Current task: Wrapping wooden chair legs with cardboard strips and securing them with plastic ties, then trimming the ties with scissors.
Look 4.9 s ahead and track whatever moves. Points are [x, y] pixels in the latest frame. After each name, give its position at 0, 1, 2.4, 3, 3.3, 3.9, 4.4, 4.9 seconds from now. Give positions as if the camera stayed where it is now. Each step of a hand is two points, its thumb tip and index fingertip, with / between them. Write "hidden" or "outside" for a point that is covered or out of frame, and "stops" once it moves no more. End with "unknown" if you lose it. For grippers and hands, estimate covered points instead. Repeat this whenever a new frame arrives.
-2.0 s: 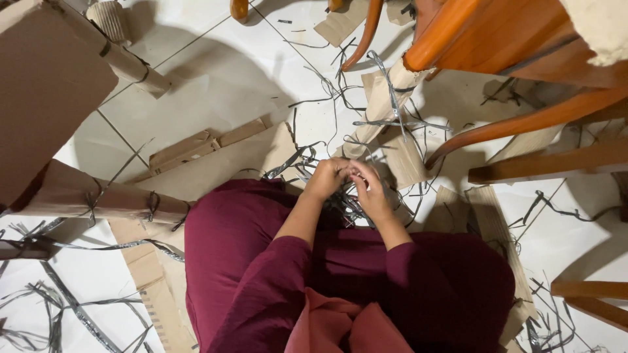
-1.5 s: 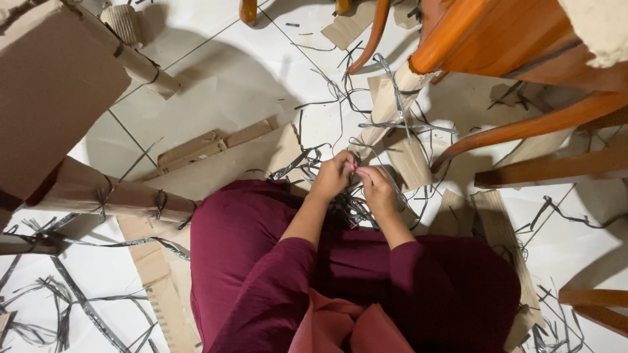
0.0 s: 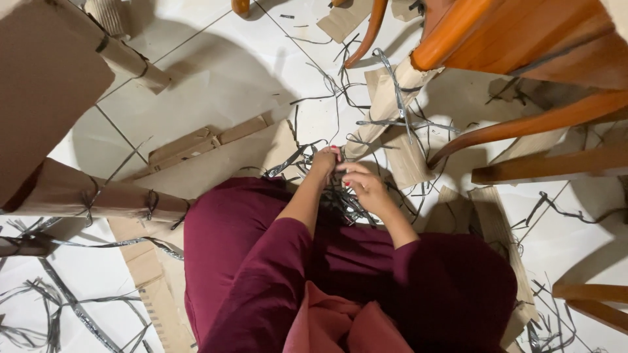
short black plastic tie: [341, 159] [349, 154] [349, 151] [344, 150] [344, 150] [345, 155] [346, 155] [349, 148]
left hand: [332, 147]/[342, 153] [336, 160]/[334, 154] [349, 155]/[350, 157] [341, 151]/[339, 150] [341, 162]/[335, 145] [342, 153]/[327, 150] [336, 150]/[322, 150] [334, 138]/[323, 143]
right hand: [346, 180]/[340, 182] [365, 166]/[365, 171] [355, 161]/[352, 150] [351, 159]/[345, 159] [352, 157]/[348, 157] [348, 160]/[344, 157] [352, 161]/[351, 159] [366, 155]/[363, 152]

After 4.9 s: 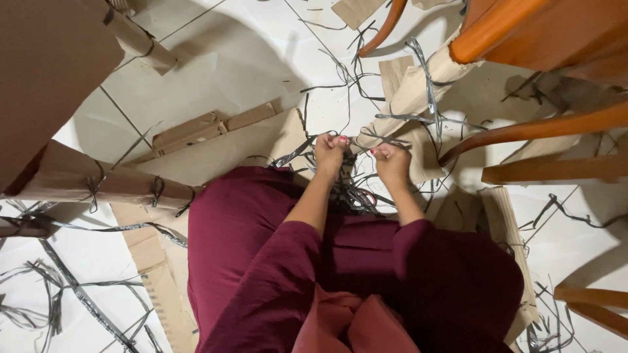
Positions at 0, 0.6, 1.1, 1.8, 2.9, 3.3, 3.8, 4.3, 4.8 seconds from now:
black-handled scissors: hidden [341, 188] [341, 188] [341, 188] [341, 188] [341, 188] [350, 204] [360, 202] [391, 191]
long black plastic strip: hidden hidden [368, 178] [383, 176] [373, 179] [381, 176] [376, 169] [368, 153] [363, 152]
left hand: [344, 135]/[332, 139] [337, 214]/[339, 212] [345, 226]/[346, 223] [365, 197]/[356, 185] [360, 194]/[352, 178] [351, 183]/[349, 180] [354, 174]/[351, 180] [350, 156]/[353, 163] [354, 167]/[355, 152]
right hand: [375, 153]/[373, 150] [360, 199]/[356, 183] [368, 189]/[366, 187] [410, 201]/[403, 202] [376, 177]/[378, 172] [415, 157]/[406, 160] [358, 215]/[359, 208] [375, 206]/[375, 199] [411, 206]/[409, 187]

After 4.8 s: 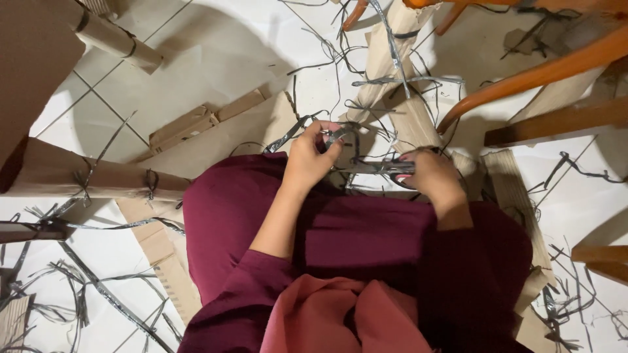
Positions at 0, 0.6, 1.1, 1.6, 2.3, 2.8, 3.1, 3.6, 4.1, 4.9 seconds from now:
black-handled scissors: [385, 168] [401, 158] [410, 168] [425, 176] [415, 172] [400, 187] [408, 182] [388, 187] [382, 180] [408, 186]
long black plastic strip: [345, 129] [347, 137] [370, 168] [334, 154] [337, 147] [346, 145] [339, 147] [343, 143] [354, 148] [346, 146]
left hand: [338, 146]/[337, 131] [346, 138]/[356, 128] [379, 170]/[380, 172] [323, 128]/[353, 138] [321, 130]/[338, 113] [311, 122]/[352, 118] [334, 129]/[339, 143] [324, 124]/[349, 118] [356, 142]/[368, 144] [358, 146]/[356, 167]
right hand: [407, 182]/[405, 163] [409, 200]/[415, 160] [421, 195]/[412, 162] [449, 177]/[449, 176] [438, 198]/[428, 179] [422, 214]/[408, 195] [428, 208]/[416, 197] [418, 206]/[414, 203] [421, 195]/[404, 195] [455, 204]/[423, 206]

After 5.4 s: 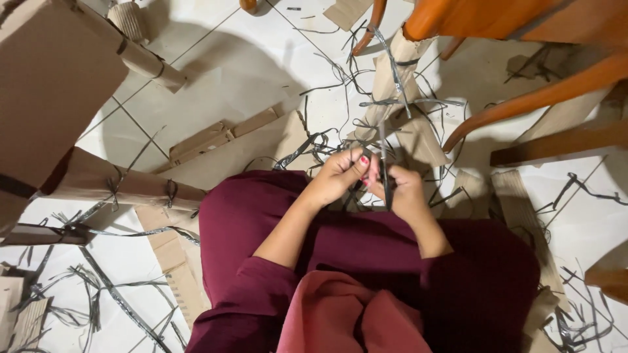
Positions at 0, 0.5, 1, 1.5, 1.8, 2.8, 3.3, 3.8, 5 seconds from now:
black-handled scissors: [385, 169] [429, 157] [508, 129] [502, 146] [421, 177] [451, 152] [407, 217] [398, 197] [428, 186]
long black plastic strip: [365, 175] [378, 182] [409, 128] [393, 122] [385, 133] [372, 128] [401, 150] [397, 156] [435, 159]
left hand: [368, 155]/[376, 172] [352, 185]/[329, 181] [374, 130]/[384, 149] [368, 135]/[381, 142] [363, 156]/[369, 143] [362, 135]/[368, 137] [387, 164]/[391, 147] [399, 172]/[391, 139] [429, 163]/[429, 162]
right hand: [366, 183]/[373, 173] [394, 169]/[396, 165] [466, 143]/[481, 138] [457, 161]/[455, 176] [411, 204]/[412, 197] [435, 170]/[439, 181] [403, 237]/[401, 234] [412, 220]/[385, 227] [431, 209]/[409, 221]

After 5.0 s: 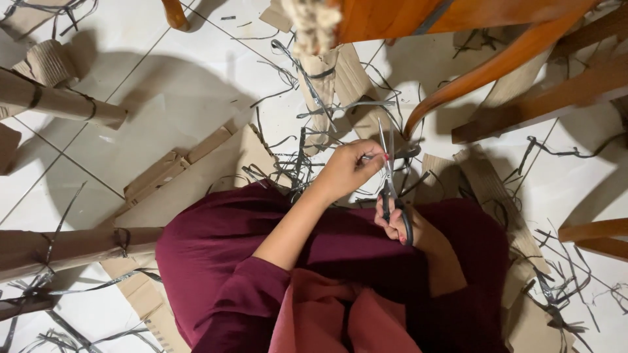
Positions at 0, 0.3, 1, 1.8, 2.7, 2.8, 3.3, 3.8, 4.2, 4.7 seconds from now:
black-handled scissors: [390, 182] [388, 180] [422, 163] [408, 182] [453, 144] [459, 141] [451, 138] [366, 221] [373, 200] [381, 190]
long black plastic strip: [389, 157] [382, 158] [381, 171] [366, 108] [377, 158] [379, 157] [373, 138] [347, 131] [356, 153] [358, 143]
left hand: [383, 162]/[383, 160] [378, 158]/[381, 160] [370, 163]/[379, 148] [348, 152]/[355, 165] [358, 174]/[363, 181] [359, 175]/[361, 181] [351, 152]/[359, 156] [346, 144]/[342, 130] [364, 170]/[349, 143] [365, 154]/[344, 136]
right hand: [395, 206]/[379, 220] [403, 203]/[380, 220] [389, 181]/[393, 182] [403, 143]/[404, 142] [386, 138]/[398, 140] [394, 132]/[404, 134] [404, 135]/[402, 154] [363, 241]/[363, 242] [364, 228]/[368, 237] [378, 202]/[393, 235]

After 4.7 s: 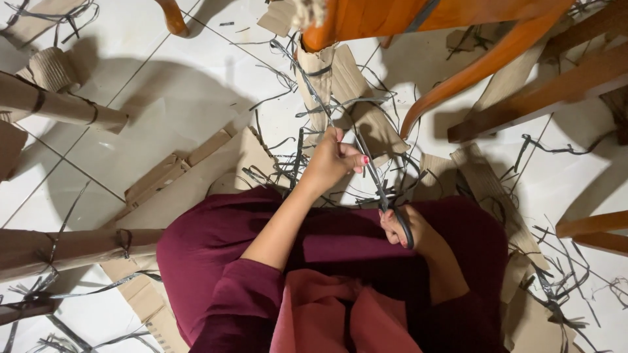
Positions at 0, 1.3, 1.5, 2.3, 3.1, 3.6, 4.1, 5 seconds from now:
black-handled scissors: [382, 192] [443, 154] [494, 137] [418, 156] [423, 136] [380, 204] [370, 189] [396, 156]
long black plastic strip: [358, 147] [377, 155] [390, 130] [353, 141] [353, 151] [349, 137] [358, 157] [354, 181]
left hand: [366, 158]/[345, 140] [360, 176]/[363, 185] [349, 148]/[352, 165] [341, 156]/[342, 143] [340, 160]/[344, 166] [334, 148]/[342, 152] [358, 158]/[359, 160] [360, 116]/[364, 127]
right hand: [379, 205]/[394, 237] [398, 142]/[399, 145] [451, 118]/[464, 111] [374, 158]/[384, 151] [392, 153]/[403, 161] [384, 223]/[378, 223] [369, 209]/[373, 224] [359, 181]/[363, 166]

